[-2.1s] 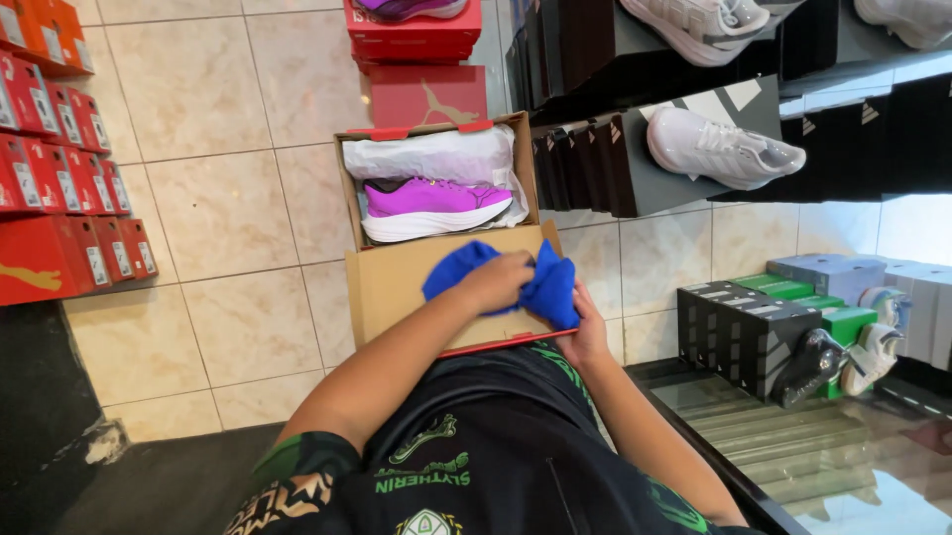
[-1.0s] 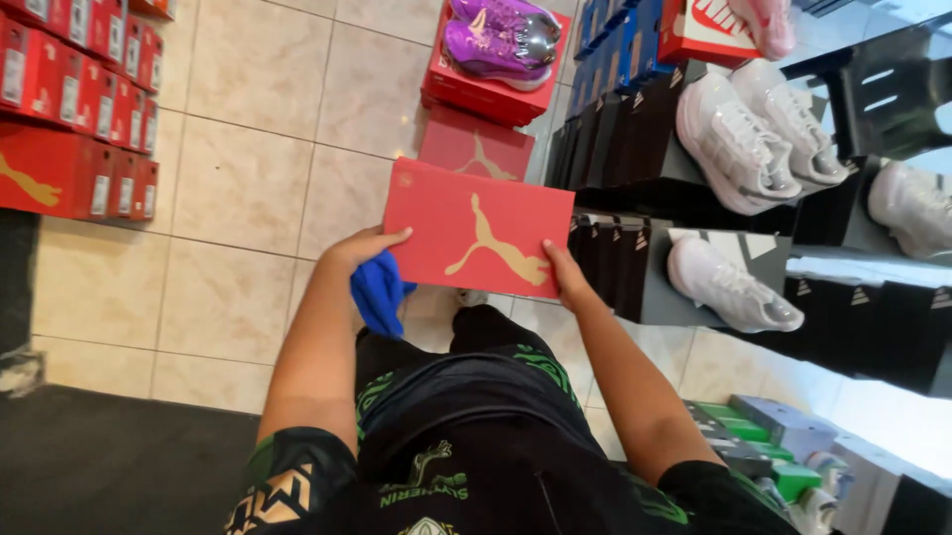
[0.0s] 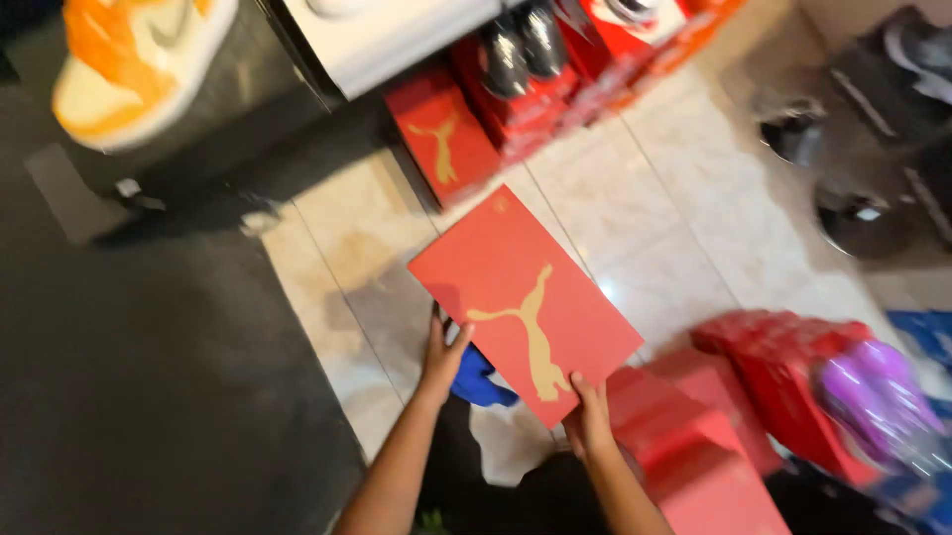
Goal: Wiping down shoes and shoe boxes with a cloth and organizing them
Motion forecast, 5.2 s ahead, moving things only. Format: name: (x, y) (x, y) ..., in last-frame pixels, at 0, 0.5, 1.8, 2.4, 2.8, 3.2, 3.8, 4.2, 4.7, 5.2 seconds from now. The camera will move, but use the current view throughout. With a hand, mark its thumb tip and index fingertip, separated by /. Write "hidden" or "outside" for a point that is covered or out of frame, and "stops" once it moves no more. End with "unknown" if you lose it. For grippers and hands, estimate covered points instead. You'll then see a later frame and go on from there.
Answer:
blue cloth: (479, 380) (406, 197) (419, 218) (665, 446) (766, 523) (773, 485) (711, 454) (715, 453) (731, 456) (737, 459)
red Puma shoe box: (525, 305) (440, 151) (439, 116) stops
red Puma shoe box: (711, 394) (711, 394) (711, 394) (711, 394) (711, 394) (711, 394) (691, 398) (695, 394) (710, 396) (715, 401)
left hand: (469, 320)/(439, 287) (405, 150)/(391, 143) (401, 202)/(409, 209) (652, 421)/(665, 402) (751, 522)/(760, 497) (738, 361)/(736, 358) (698, 364)/(672, 342) (702, 366)/(682, 349) stops
right hand: (568, 362)/(568, 341) (464, 194)/(482, 204) (447, 241)/(467, 221) (668, 474)/(688, 459) outside/(779, 526) (808, 497)/(797, 492) (725, 437)/(726, 442) (721, 439)/(711, 437) (738, 439)/(728, 437) (749, 441)/(740, 436)

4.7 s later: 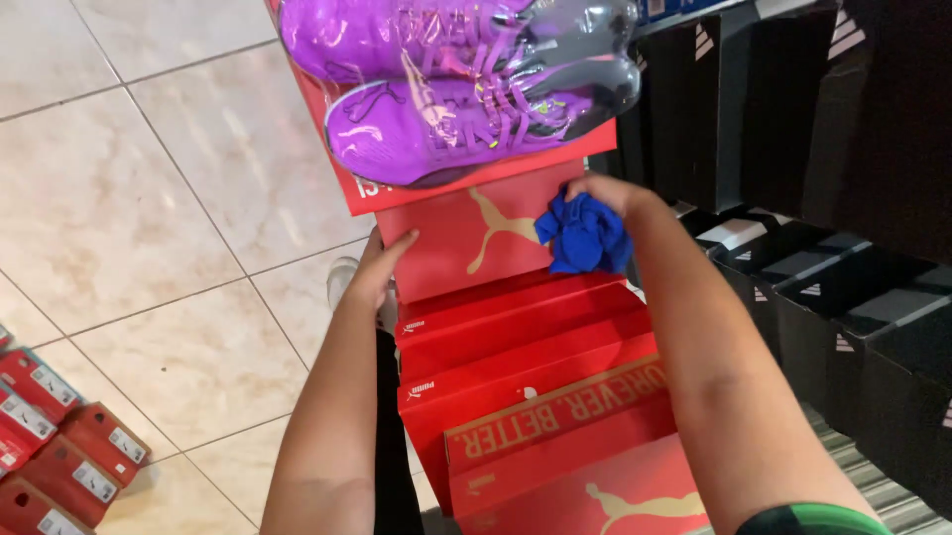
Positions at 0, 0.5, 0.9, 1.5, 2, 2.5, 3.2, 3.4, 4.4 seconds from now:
blue cloth: (583, 233) (590, 236) (613, 241) (572, 242) (443, 277) (374, 376) outside outside (678, 454)
red Puma shoe box: (483, 230) (492, 230) (505, 231) (471, 230) (325, 270) (160, 412) outside outside (606, 527)
left hand: (428, 220)/(395, 210) (436, 234)/(399, 210) (441, 243)/(411, 219) (405, 226)/(384, 221) (247, 265)/(237, 263) outside/(27, 438) outside outside outside/(444, 527)
right hand: (565, 207)/(559, 210) (570, 211)/(566, 183) (587, 209)/(586, 174) (550, 222)/(546, 205) (406, 255)/(429, 221) (316, 346)/(352, 272) outside/(757, 512) outside/(759, 457) (597, 475)/(622, 386)

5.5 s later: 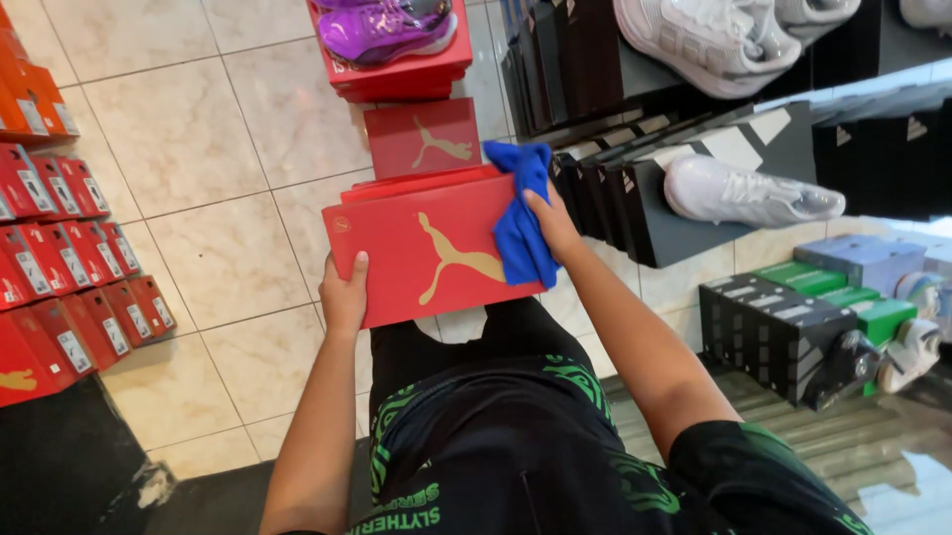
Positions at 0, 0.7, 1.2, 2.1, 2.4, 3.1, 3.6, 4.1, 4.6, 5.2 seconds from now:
blue cloth: (522, 215) (400, 319) (378, 360) (381, 319) (328, 301) (349, 305) (363, 174) (457, 136) (281, 262) (453, 364)
red Puma shoe box: (431, 250) (445, 241) (426, 255) (431, 248) (430, 249) (434, 252) (440, 250) (435, 260) (422, 276) (444, 326)
left hand: (363, 251)/(340, 245) (371, 251)/(344, 239) (389, 376)/(369, 323) (380, 323)/(376, 298) (323, 297)/(300, 278) (333, 280)/(322, 269) (431, 176)/(432, 169) (428, 115)/(420, 89) (266, 237)/(250, 205) (415, 373)/(429, 340)
right hand: (523, 193)/(531, 171) (421, 287)/(418, 290) (383, 329)/(371, 329) (555, 263)/(537, 255) (453, 268)/(458, 217) (454, 276)/(455, 226) (452, 276)/(454, 224) (447, 226)/(466, 177) (486, 315)/(490, 266) (464, 373)/(457, 312)

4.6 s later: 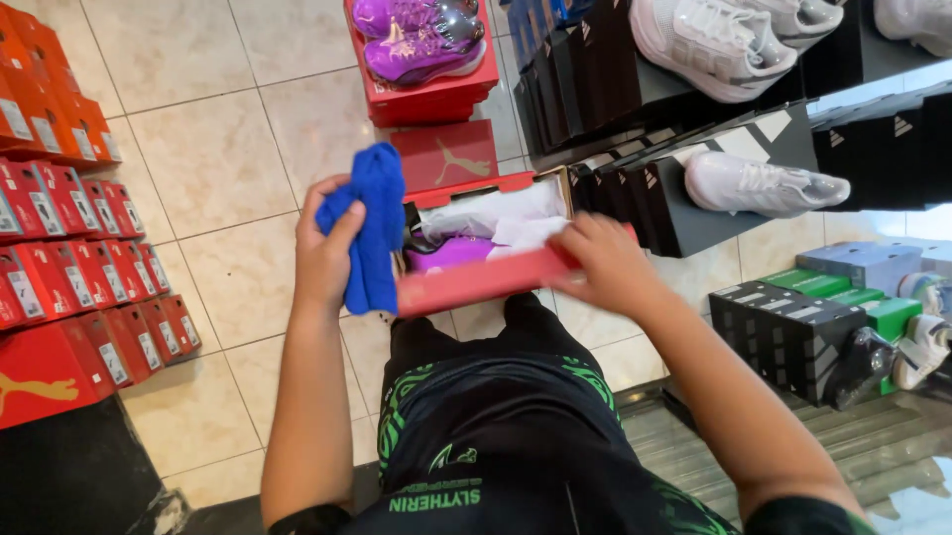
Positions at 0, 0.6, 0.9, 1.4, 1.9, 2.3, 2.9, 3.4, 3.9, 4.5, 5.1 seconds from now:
blue cloth: (372, 226) (512, 333) (501, 311) (491, 314) (545, 288) (581, 335) (600, 268) (586, 265) (612, 304) (392, 398) (182, 379)
red Puma shoe box: (483, 250) (500, 300) (498, 297) (497, 293) (497, 295) (506, 295) (476, 234) (479, 239) (455, 318) (258, 418) (50, 397)
left hand: (363, 201)/(347, 174) (484, 335)/(490, 311) (427, 356)/(417, 338) (422, 355)/(412, 330) (422, 353)/(410, 328) (426, 350)/(407, 320) (401, 241)/(379, 230) (417, 255)/(394, 230) (366, 362)/(353, 323) (176, 460)/(183, 441) outside/(10, 443)
right hand: (544, 284)/(546, 239) (520, 344)/(512, 288) (525, 331)/(506, 282) (508, 343)/(485, 308) (552, 314)/(550, 280) (603, 328)/(595, 292) (566, 234)/(572, 197) (549, 234)/(552, 225) (559, 266)/(537, 247) (330, 368)/(326, 354) (134, 358)/(134, 338)

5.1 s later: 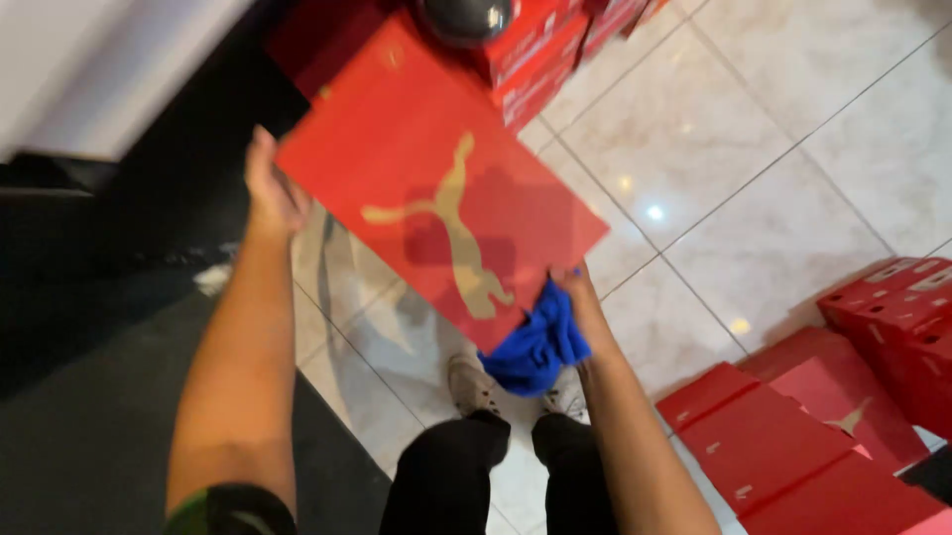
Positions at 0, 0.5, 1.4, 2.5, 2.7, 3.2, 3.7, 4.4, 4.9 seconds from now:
blue cloth: (535, 342) (471, 230) (424, 194) outside (826, 512) (907, 392) (864, 367) (748, 308) (743, 297)
red Puma shoe box: (442, 186) (398, 113) (367, 100) (388, 85) stops
red Puma shoe box: (840, 409) (840, 409) (840, 409) (840, 409) (840, 409) (840, 409) (828, 407) (744, 264) (761, 242)
left hand: (266, 137)/(305, 130) (255, 54)/(206, 38) (267, 89)/(306, 69) (850, 467)/(835, 457) (796, 379)/(782, 371) (760, 329)/(753, 330) (803, 333)/(777, 366) (720, 220)/(716, 207) (780, 195)/(768, 182)
right hand: (551, 270)/(547, 231) (490, 157)/(490, 132) (443, 131)/(490, 108) outside (818, 516)/(853, 530) (886, 387)/(937, 429) (849, 364)/(883, 392) (769, 328)/(806, 349) (762, 316)/(777, 315)

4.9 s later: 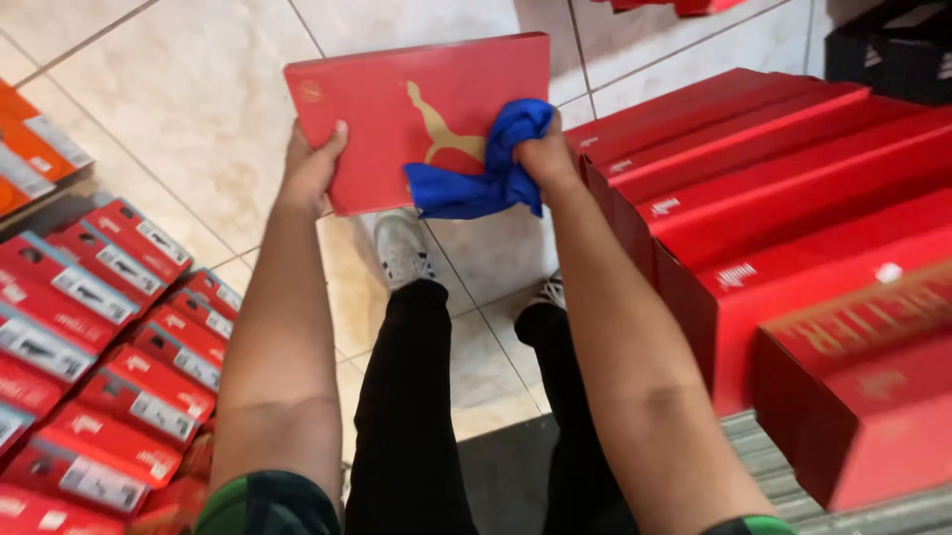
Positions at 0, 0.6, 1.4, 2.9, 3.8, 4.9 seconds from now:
blue cloth: (488, 166) outside outside outside outside outside
red Puma shoe box: (419, 126) outside outside outside outside outside
left hand: (347, 120)/(328, 108) outside outside/(849, 489) outside/(889, 511) outside/(895, 498) outside/(794, 492)
right hand: (518, 161)/(531, 112) outside outside outside outside outside

